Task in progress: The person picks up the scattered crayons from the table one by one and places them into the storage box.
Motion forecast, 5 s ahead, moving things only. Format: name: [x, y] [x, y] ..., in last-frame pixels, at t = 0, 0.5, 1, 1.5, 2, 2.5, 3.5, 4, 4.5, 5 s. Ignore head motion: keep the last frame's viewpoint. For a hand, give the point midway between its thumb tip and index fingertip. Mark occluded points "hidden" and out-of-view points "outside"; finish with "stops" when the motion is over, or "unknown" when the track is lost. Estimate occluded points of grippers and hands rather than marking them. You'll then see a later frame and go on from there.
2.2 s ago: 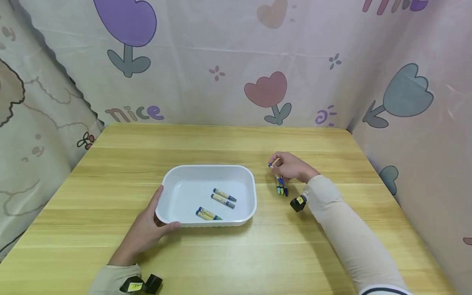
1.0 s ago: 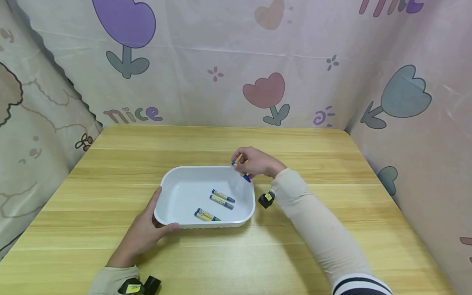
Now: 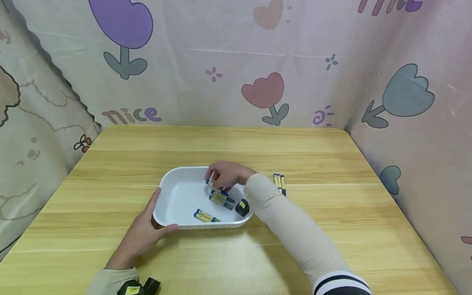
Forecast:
blue crayon with yellow wrapper: [217, 188] [215, 198] [212, 213] stops
dark blue crayon with yellow wrapper: [283, 184] [283, 184] [283, 184] [283, 184] [283, 184] [283, 184] [284, 185] [285, 180] [272, 176] [259, 176]
right hand: [203, 186] [204, 198] [203, 196] [204, 179] [231, 165] [262, 163] [279, 182] [276, 174] [261, 171] [249, 171]

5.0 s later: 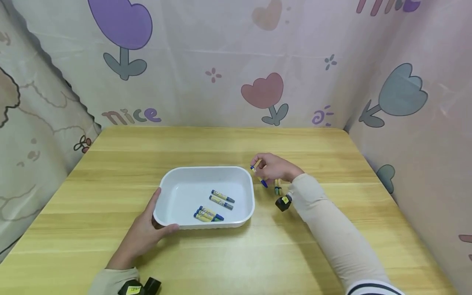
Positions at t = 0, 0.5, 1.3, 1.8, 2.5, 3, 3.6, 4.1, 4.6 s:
dark blue crayon with yellow wrapper: [259, 176] [248, 172] [230, 173] [220, 181] [221, 195] stops
right hand: [248, 171] [236, 167] [217, 169] [206, 179] [207, 193] [208, 189] [217, 170] [240, 164] [263, 171]

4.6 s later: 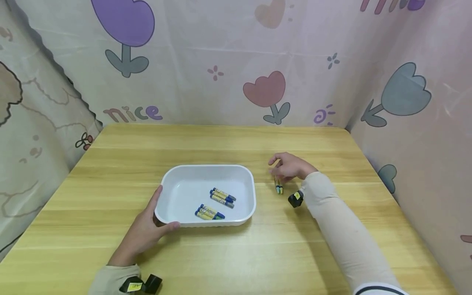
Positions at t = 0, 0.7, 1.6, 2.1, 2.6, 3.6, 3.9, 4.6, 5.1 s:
yellow crayon with yellow wrapper: [281, 184] [281, 182] [274, 174] [263, 172] [251, 169] [222, 178] [218, 184] [215, 196] [215, 201]
right hand: [265, 170] [276, 179] [265, 169] [252, 165] [238, 163] [208, 175] [203, 182] [202, 194] [204, 187]

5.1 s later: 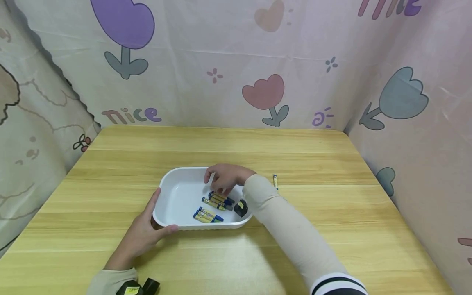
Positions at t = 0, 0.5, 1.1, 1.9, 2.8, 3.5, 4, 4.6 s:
light turquoise crayon with yellow wrapper: [276, 183] [276, 183] [276, 183] [276, 185] [265, 177] [249, 172] [235, 174] [224, 180]
right hand: [203, 189] [216, 173] [249, 166] [269, 177] [257, 171] [237, 167] [223, 171] [211, 178]

